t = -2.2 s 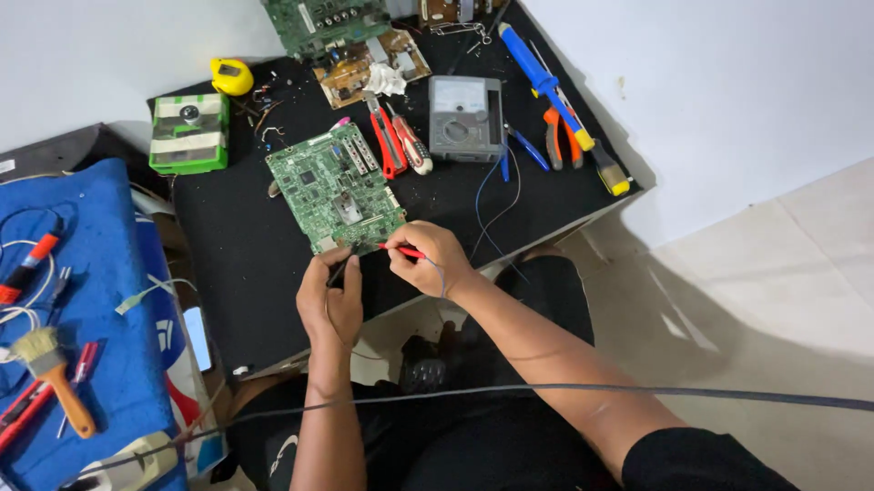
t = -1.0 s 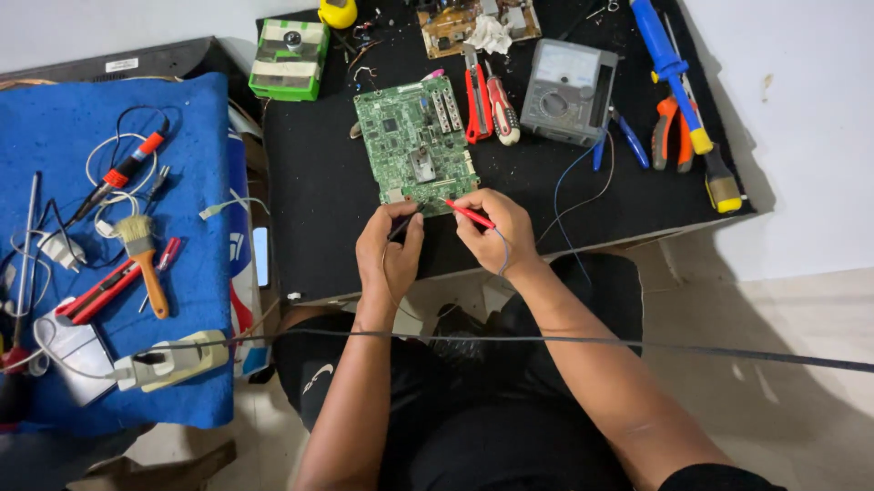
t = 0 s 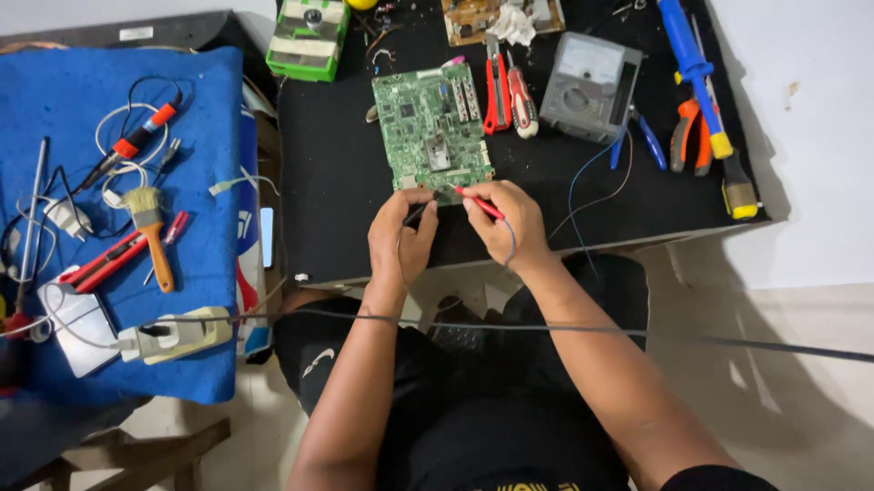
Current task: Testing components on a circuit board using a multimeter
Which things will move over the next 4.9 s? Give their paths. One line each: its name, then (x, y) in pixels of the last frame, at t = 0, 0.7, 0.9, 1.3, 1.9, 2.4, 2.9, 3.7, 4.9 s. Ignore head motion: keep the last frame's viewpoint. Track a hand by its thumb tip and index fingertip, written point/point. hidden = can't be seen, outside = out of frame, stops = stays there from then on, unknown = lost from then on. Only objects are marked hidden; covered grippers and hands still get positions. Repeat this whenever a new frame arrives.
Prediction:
red multimeter probe: (481, 203) (481, 209) (483, 210) (498, 202) (499, 200) (498, 196) (496, 203) (491, 205) (487, 205)
right hand: (467, 201)/(465, 195) (465, 205)/(465, 200) (465, 204)/(465, 201) (485, 193)/(484, 190) (485, 193)/(486, 189) (483, 192)/(485, 186) (487, 194)/(486, 193) (478, 199)/(478, 193) (475, 199)/(473, 194)

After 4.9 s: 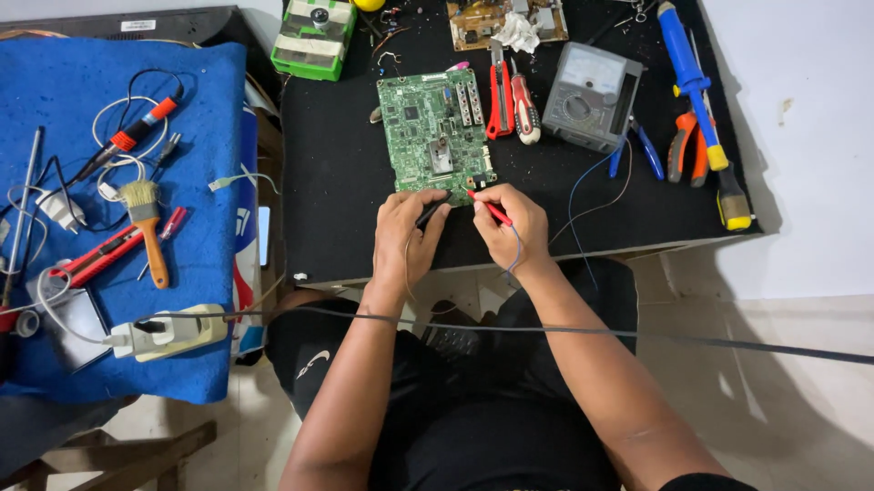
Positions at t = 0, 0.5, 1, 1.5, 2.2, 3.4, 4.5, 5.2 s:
red multimeter probe: (490, 209) (490, 207) (490, 208) (490, 209) (490, 208) (489, 209) (564, 148) (589, 119)
gray analog multimeter: (593, 97) (593, 97) (593, 97) (593, 97) (593, 97) (593, 97) (593, 97) (583, 113)
right hand: (478, 202)/(476, 198) (476, 202)/(474, 199) (476, 202)/(473, 198) (476, 202)/(474, 199) (476, 202)/(474, 198) (475, 202)/(473, 199) (539, 139)/(546, 129) (565, 120)/(575, 110)

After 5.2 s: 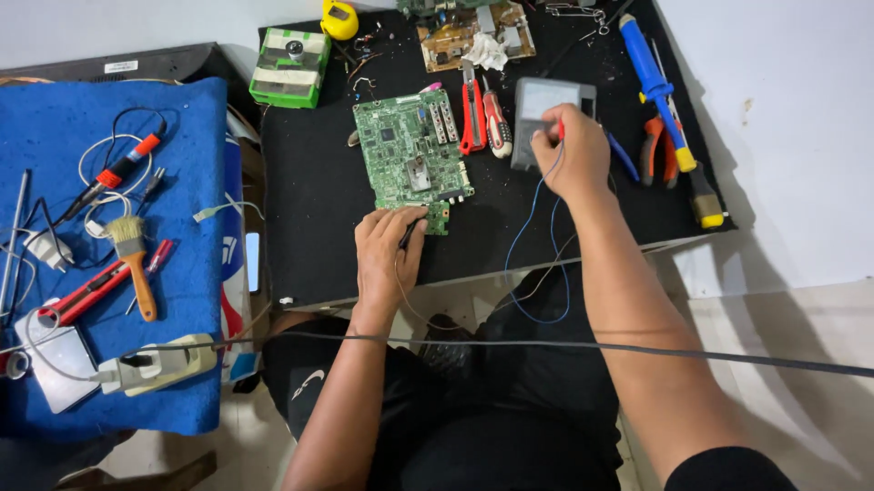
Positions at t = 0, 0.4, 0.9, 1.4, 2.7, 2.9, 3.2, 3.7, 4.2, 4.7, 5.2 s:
red multimeter probe: (560, 130) (556, 134) (551, 132) (581, 130) (479, 213) (478, 212) stops
left hand: (426, 222)/(428, 212) (426, 224)/(426, 212) (426, 224)/(426, 214) (428, 218)/(424, 210) (427, 228)/(421, 216) (429, 229)/(422, 220) (426, 228)/(420, 228) (426, 230)/(420, 224) (426, 228)/(419, 227) (428, 228)/(421, 222) (427, 224)/(422, 214)
right hand: (537, 132)/(545, 122) (535, 134)/(547, 125) (537, 132)/(543, 127) (555, 134)/(571, 115) (463, 210)/(464, 205) (463, 209)/(463, 203) (461, 211)/(458, 206) (460, 212)/(454, 207) stops

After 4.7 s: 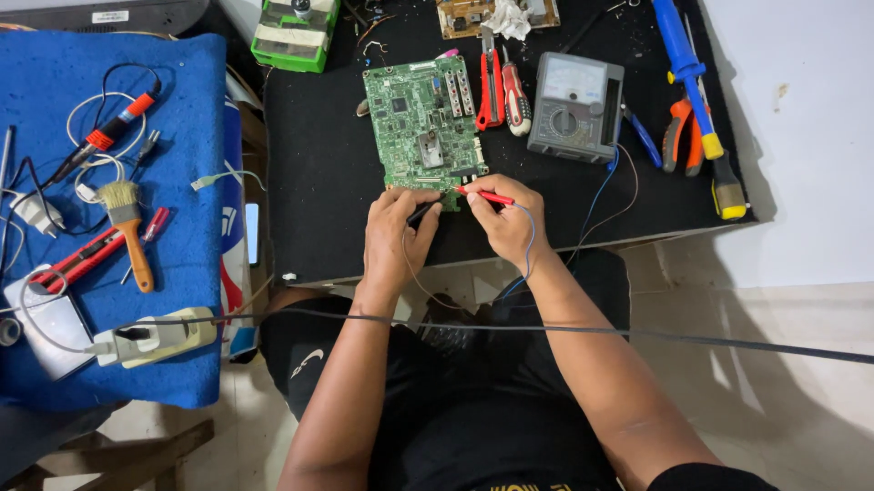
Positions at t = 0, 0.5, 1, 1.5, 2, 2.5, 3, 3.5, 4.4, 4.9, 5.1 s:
red multimeter probe: (486, 195) (487, 197) (485, 197) (486, 196) (485, 197) (478, 204) (447, 227) (430, 233) (431, 233) (448, 218) (492, 184)
black multimeter probe: (419, 213) (418, 209) (418, 209) (419, 208) (418, 209) (414, 209) (390, 205) (372, 216) (374, 215) (375, 209) (398, 207)
left hand: (440, 208)/(433, 201) (439, 204)/(435, 193) (439, 204)/(436, 194) (437, 204)/(434, 194) (439, 205)/(436, 192) (434, 203)/(431, 191) (414, 197)/(404, 192) (417, 203)/(391, 196) (421, 201)/(396, 197) (415, 194)/(398, 191) (432, 200)/(420, 192)
right hand: (471, 194)/(466, 189) (472, 195)/(466, 191) (470, 194)/(465, 190) (471, 194)/(465, 190) (470, 193)/(464, 189) (459, 200)/(455, 191) (434, 234)/(424, 208) (448, 223)/(431, 192) (481, 189)/(479, 176) (441, 228)/(436, 220) (470, 189)/(478, 168)

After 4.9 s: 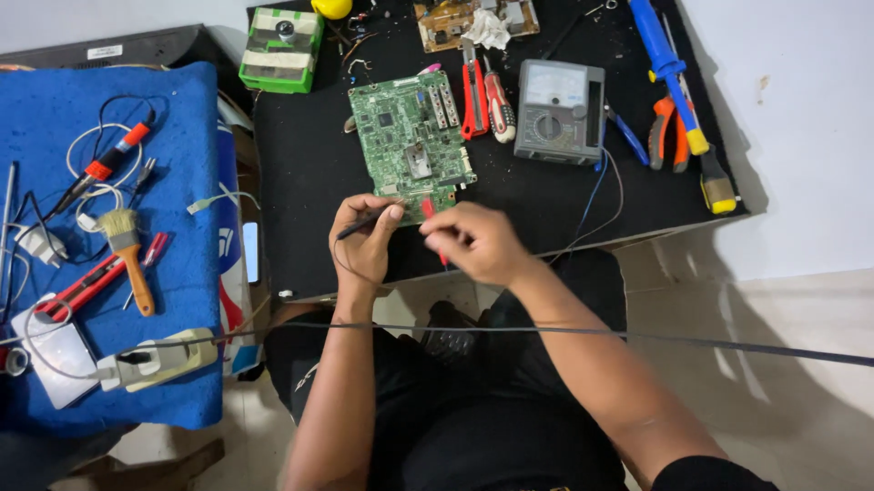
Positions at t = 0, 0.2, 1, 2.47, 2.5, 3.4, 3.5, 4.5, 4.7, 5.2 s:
red multimeter probe: (434, 228) (476, 192) (479, 205) stops
black multimeter probe: (363, 222) (385, 219) (410, 223) stops
left hand: (401, 206)/(385, 204) (418, 211)/(407, 203) (428, 218)/(423, 204) (431, 215)/(429, 203) (431, 215)/(429, 203) (429, 215)/(427, 204) (429, 212)/(425, 202) (431, 213)/(427, 202) (433, 212)/(426, 202) (429, 202)/(421, 199)
right hand: (428, 238)/(422, 231) (455, 198)/(461, 177) (460, 206)/(460, 196) stops

